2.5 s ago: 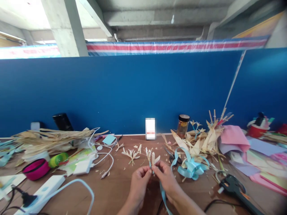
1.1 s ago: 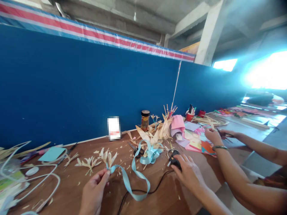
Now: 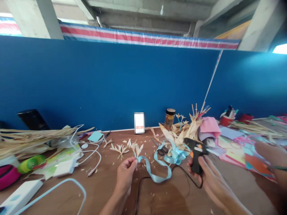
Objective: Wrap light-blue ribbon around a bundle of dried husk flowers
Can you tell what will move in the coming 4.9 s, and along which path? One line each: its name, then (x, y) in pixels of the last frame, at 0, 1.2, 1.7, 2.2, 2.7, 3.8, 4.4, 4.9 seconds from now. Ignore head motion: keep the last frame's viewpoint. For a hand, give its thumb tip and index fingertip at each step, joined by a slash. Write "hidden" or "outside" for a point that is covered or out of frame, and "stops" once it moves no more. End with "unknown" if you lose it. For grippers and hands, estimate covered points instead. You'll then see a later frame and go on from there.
dried husk flower bundle: (137, 151) (143, 152) (144, 153) (145, 154) (147, 154) (141, 149) (134, 146) (136, 147)
light-blue ribbon: (159, 179) (145, 168) (145, 171) (145, 171) (146, 171) (146, 172) (144, 172) (143, 172)
black hot glue gun: (196, 151) (154, 150) (155, 149) (153, 150) (155, 150) (159, 149) (154, 163) (151, 164)
left hand: (138, 159)/(137, 159) (142, 161)/(140, 158) (142, 161)/(135, 154) (144, 162)/(137, 155) (145, 163)/(138, 155) (139, 159)/(132, 158) (134, 157)/(128, 156) (135, 157)/(129, 156)
right hand: (199, 158)/(194, 156) (144, 161)/(149, 154) (146, 160)/(150, 155) (144, 161)/(148, 156) (146, 160)/(150, 158) (155, 151)/(154, 153) (155, 172)/(150, 182) (154, 168)/(150, 176)

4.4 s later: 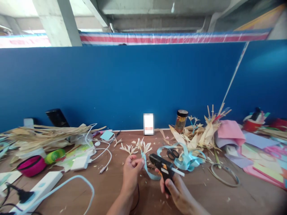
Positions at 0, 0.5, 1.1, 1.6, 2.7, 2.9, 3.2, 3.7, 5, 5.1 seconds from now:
right hand: (166, 178)/(160, 188) (165, 173)/(159, 181) (162, 175)/(160, 190) (170, 170)/(161, 170) (167, 172)/(163, 176) (167, 173)/(162, 175) (167, 173)/(161, 171) (167, 174)/(162, 173) stops

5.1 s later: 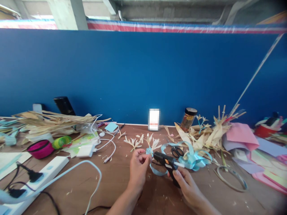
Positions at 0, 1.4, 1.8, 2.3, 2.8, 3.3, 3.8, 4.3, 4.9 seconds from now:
right hand: (174, 170)/(168, 171) (176, 166)/(169, 172) (175, 166)/(171, 175) (175, 166)/(171, 174) (179, 165)/(171, 169) (176, 168)/(171, 174) (175, 167)/(170, 172) (177, 165)/(171, 170) (175, 167)/(170, 173)

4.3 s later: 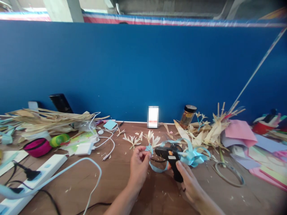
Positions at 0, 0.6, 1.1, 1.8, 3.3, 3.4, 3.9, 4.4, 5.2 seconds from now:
black hot glue gun: (171, 158) (168, 159) (169, 159) (168, 159) (176, 156) (176, 155) (167, 157) (165, 157) (163, 158)
right hand: (177, 162)/(170, 167) (175, 164)/(170, 170) (176, 165)/(171, 168) (174, 165)/(170, 171) (181, 161)/(172, 160) (182, 159)/(173, 159) (167, 163)/(164, 165) (164, 160)/(159, 153) (164, 163)/(158, 155)

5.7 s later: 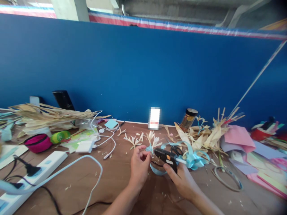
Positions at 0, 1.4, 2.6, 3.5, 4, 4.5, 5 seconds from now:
dried husk flower bundle: (152, 141) (156, 143) (159, 146) (162, 146) stops
light-blue ribbon: (158, 171) (178, 183) (186, 172) (187, 175) (188, 176) (188, 175) (172, 187)
black hot glue gun: (168, 159) (218, 169) (221, 172) stops
left hand: (152, 152)/(146, 147) (155, 154)/(149, 149) (155, 157)/(151, 150) (154, 159)/(156, 155) (158, 163)/(160, 154) (157, 159)/(156, 151) (156, 158)/(153, 150)
right hand: (165, 164)/(160, 156) (219, 168)/(220, 161) (160, 158)/(158, 160) (160, 157)/(157, 159) (159, 157)/(158, 161) (160, 157)/(158, 159) (162, 157)/(158, 158)

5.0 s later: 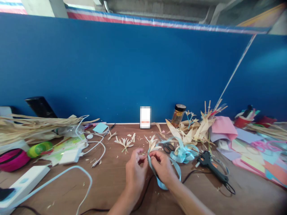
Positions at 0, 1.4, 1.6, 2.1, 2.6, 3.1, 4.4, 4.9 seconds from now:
dried husk flower bundle: (152, 145) (155, 146) (157, 144) (158, 141) (179, 129) (167, 131) (153, 142) (149, 141)
light-blue ribbon: (163, 185) (162, 185) (163, 184) (145, 188) (147, 177) (160, 170) (154, 177) (154, 177)
left hand: (147, 158)/(143, 150) (146, 161)/(146, 154) (149, 161)/(149, 154) (144, 152)/(144, 148) (129, 149)/(128, 139) (141, 149)/(143, 140) (151, 153)/(152, 152) (150, 152)/(150, 155)
right hand: (152, 157)/(148, 157) (150, 157)/(149, 159) (152, 154)/(151, 156) (155, 152)/(154, 154) (176, 137)/(174, 140) (168, 143)/(166, 145) (153, 153)/(154, 153) (151, 155)/(150, 153)

